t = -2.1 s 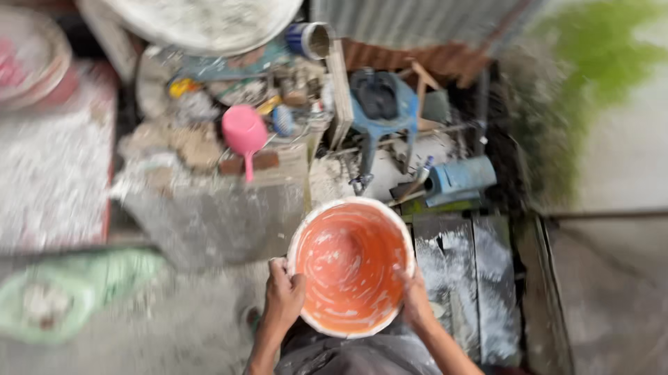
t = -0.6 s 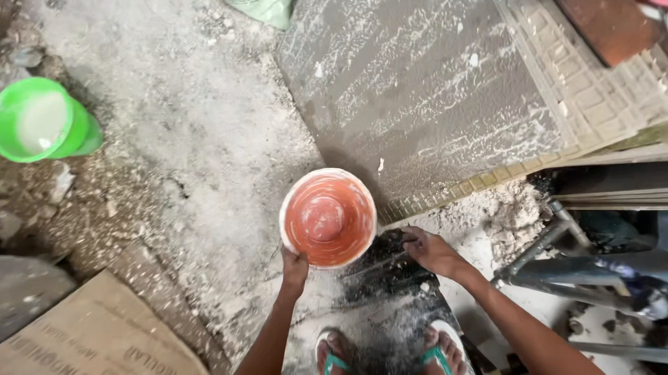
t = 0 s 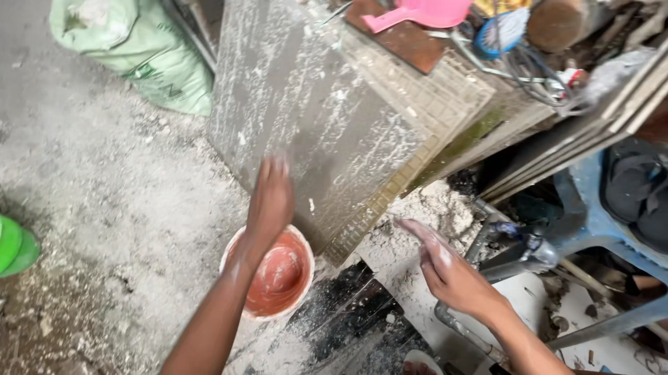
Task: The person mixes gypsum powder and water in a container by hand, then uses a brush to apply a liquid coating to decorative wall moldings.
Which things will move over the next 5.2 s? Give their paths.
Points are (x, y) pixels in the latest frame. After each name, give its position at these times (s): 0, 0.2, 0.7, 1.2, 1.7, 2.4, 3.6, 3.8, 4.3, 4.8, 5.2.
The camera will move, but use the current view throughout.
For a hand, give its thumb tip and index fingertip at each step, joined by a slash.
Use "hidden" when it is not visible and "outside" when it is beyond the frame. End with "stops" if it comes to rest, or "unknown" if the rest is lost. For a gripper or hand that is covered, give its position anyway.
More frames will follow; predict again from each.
pink plastic water dipper: (433, 9) (433, 9) (390, 29) (432, 249) (445, 232) (435, 230) (433, 229) (436, 230) (435, 233) stops
left hand: (281, 186)/(288, 158) (374, 50)/(380, 11) (361, 94)/(376, 50) (426, 277)/(417, 284) (431, 263)/(422, 273) (423, 264)/(416, 273) (419, 261)/(414, 273) (423, 262)/(417, 274) (422, 267)/(415, 279) (420, 269)/(413, 280) (418, 271)/(412, 282)
right hand: (421, 260)/(402, 226) (498, 262)/(492, 226) (530, 263)/(516, 237) (502, 240)/(519, 239) (505, 227)/(528, 239) (507, 226)/(524, 235) (535, 234)/(514, 220) stops

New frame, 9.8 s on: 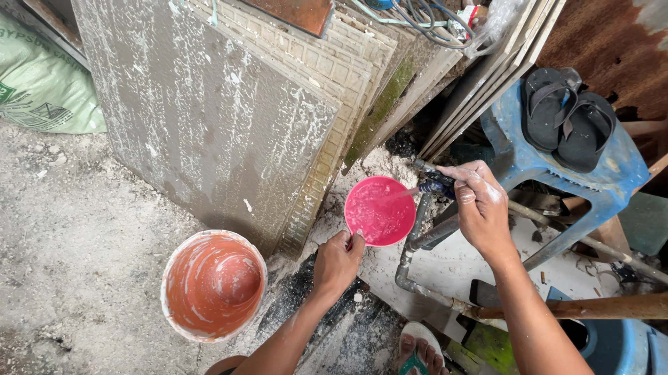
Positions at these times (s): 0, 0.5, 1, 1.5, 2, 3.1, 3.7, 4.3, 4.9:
pink plastic water dipper: (380, 210) (380, 209) (379, 209) (379, 210) (379, 211) (380, 212) (382, 211) (262, 226) (197, 288)
left hand: (361, 249)/(360, 266) (361, 249)/(360, 266) (361, 249)/(359, 267) (361, 249)/(359, 267) (361, 249)/(357, 268) (361, 244)/(359, 260) (363, 249)/(359, 269) (238, 267)/(237, 295) (192, 320)/(196, 343)
right hand: (464, 183)/(442, 174) (463, 184)/(440, 176) (462, 184)/(441, 175) (463, 184)/(440, 177) (463, 184)/(440, 176) (461, 187)/(440, 180) (469, 194)/(450, 212) (470, 183)/(454, 200) (484, 179)/(470, 195)

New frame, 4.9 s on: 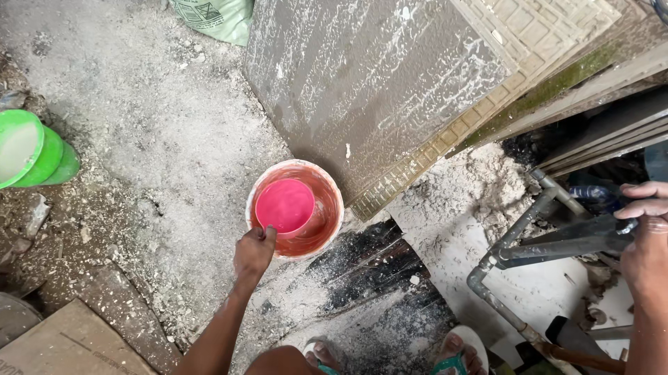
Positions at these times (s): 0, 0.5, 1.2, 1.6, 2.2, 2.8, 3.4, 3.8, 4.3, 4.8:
pink plastic water dipper: (285, 206) (287, 212) (327, 179) (512, 198) (522, 192) (506, 191) (504, 189) (509, 186) (503, 189) (499, 191)
black tap handle: hidden hidden hidden hidden (639, 192) (623, 196) (620, 191) (623, 190) (621, 181) (621, 181)
left hand: (273, 232)/(269, 252) (290, 239)/(274, 242) (304, 225)/(302, 216) (485, 232)/(475, 239) (500, 223)/(489, 231) (486, 222)/(478, 228) (483, 219)/(475, 226) (484, 217)/(475, 224) (478, 218)/(470, 227) (475, 220)/(466, 228)

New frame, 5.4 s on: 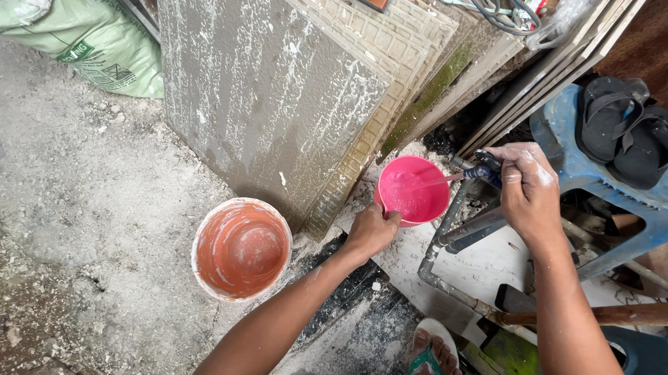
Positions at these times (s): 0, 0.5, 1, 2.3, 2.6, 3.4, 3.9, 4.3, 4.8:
orange plaster-stained bucket: (241, 249) (241, 249) (241, 249) (241, 249) (241, 249) (242, 249) (273, 238) (346, 238) (366, 256)
pink plastic water dipper: (412, 191) (411, 193) (411, 196) (312, 211) (219, 233) (127, 257) (185, 182) outside outside
black tap handle: (490, 160) (490, 162) (495, 173) hidden hidden hidden hidden hidden hidden
left hand: (399, 221)/(395, 230) (398, 223)/(394, 234) (399, 227)/(395, 236) (312, 240)/(303, 250) (236, 260)/(231, 267) (166, 309)/(157, 310) (172, 249)/(174, 244) outside outside
right hand: (514, 161)/(491, 160) (516, 166)/(493, 161) (515, 169)/(491, 170) (455, 244)/(444, 245) (303, 258)/(311, 239) (282, 268)/(289, 254) (334, 267)/(329, 257) (423, 289)/(403, 263) (563, 359)/(506, 308)

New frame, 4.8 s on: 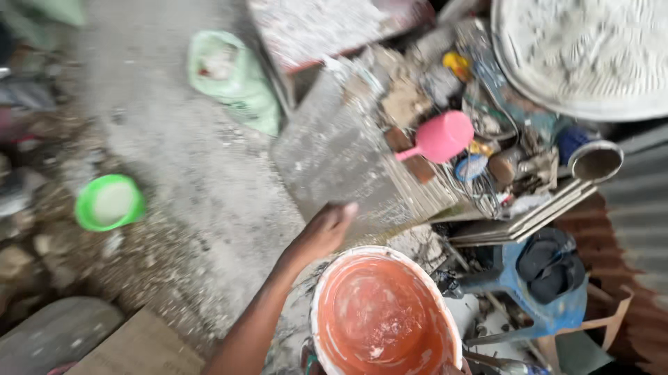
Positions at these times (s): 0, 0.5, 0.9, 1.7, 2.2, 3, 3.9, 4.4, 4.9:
orange plaster-stained bucket: (384, 316) outside outside outside outside outside outside outside outside
left hand: (355, 214)/(355, 227) outside outside outside outside outside outside outside outside

